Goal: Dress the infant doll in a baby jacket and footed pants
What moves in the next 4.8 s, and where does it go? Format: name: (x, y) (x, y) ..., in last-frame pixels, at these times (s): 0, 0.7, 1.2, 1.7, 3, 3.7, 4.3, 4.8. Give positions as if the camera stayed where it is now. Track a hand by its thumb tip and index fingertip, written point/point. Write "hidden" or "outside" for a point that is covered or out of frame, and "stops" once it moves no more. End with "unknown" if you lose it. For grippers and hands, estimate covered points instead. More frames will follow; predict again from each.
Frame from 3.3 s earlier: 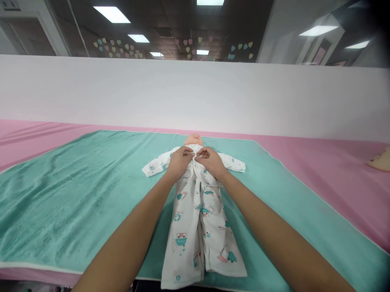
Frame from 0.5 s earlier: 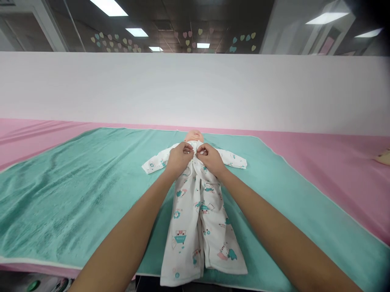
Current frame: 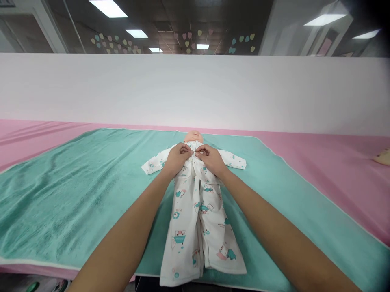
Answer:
left hand: (193, 152)/(191, 151) (189, 155)/(189, 159) (190, 164)/(191, 166) (195, 162)/(192, 165) (194, 162)/(193, 165) stops
right hand: (197, 154)/(197, 152) (201, 154)/(200, 152) (195, 170)/(199, 168) (199, 176)/(198, 171) (196, 159)/(197, 166) (195, 160)/(198, 167) (195, 168)/(197, 166) (194, 167)/(197, 166)

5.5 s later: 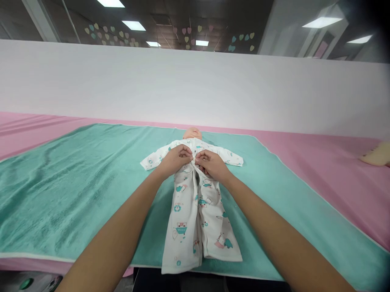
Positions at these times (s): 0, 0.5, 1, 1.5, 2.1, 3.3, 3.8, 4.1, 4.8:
left hand: (193, 158)/(192, 155) (188, 157)/(187, 157) (179, 173)/(178, 174) (181, 181)/(181, 186) (173, 179)/(173, 180) (163, 164)/(161, 169) (145, 160)/(143, 159) (139, 157)/(137, 156) (145, 163)/(152, 154)
right hand: (196, 159)/(197, 160) (202, 162)/(197, 160) (204, 178)/(202, 179) (204, 178)/(202, 180) (212, 176)/(213, 181) (221, 166)/(220, 169) (239, 156)/(241, 155) (245, 155)/(245, 152) (226, 164)/(226, 153)

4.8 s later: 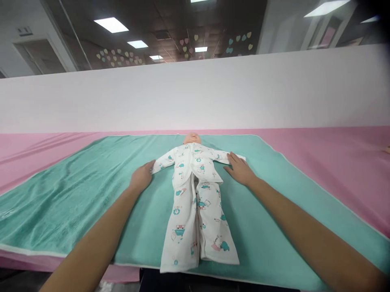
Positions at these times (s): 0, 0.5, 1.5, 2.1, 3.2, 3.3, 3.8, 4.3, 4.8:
left hand: (147, 170)/(154, 161) (177, 190)/(176, 183) (189, 140)/(189, 146) (191, 144)/(193, 146) (190, 146)/(190, 141) (191, 146)/(191, 142) (191, 146)/(193, 144) (193, 145)/(192, 149) (192, 146)/(187, 148)
right hand: (225, 166)/(225, 155) (218, 186)/(219, 187) (208, 154)/(209, 160) (195, 144)/(193, 144) (194, 143)/(194, 144) (194, 143)/(194, 144) (195, 145)/(195, 144) stops

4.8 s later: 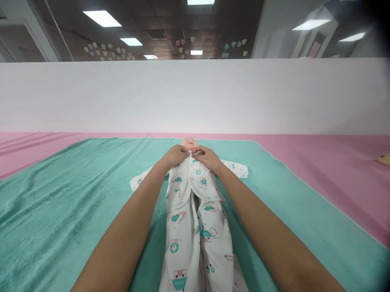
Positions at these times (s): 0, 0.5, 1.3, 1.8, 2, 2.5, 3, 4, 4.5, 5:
white printed baby jacket: (191, 176) (191, 176) (191, 170) (192, 173) (192, 173) (192, 176) (192, 176) (192, 176) (192, 176) (195, 169)
white printed baby pants: (199, 246) (199, 246) (199, 246) (199, 246) (199, 246) (199, 246) (201, 239) (202, 256) (202, 256) (200, 240)
left hand: (190, 155)/(185, 158) (189, 151)/(188, 153) (138, 180)/(141, 168) (177, 203)/(180, 193) (186, 211)/(189, 207) outside outside unknown
right hand: (193, 156)/(193, 154) (193, 154)/(194, 154) (236, 173)/(235, 166) (215, 202)/(221, 204) (216, 201)/(224, 207) (228, 290)/(221, 265) outside unknown

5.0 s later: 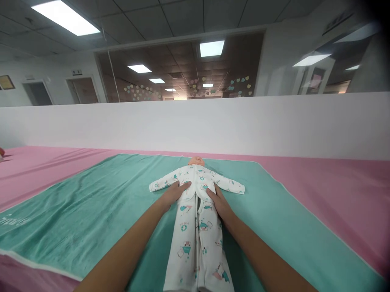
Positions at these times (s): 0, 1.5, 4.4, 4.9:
left hand: (190, 182)/(188, 185) (154, 178)/(153, 176) unknown
right hand: (208, 188)/(211, 180) (243, 183)/(246, 183) unknown

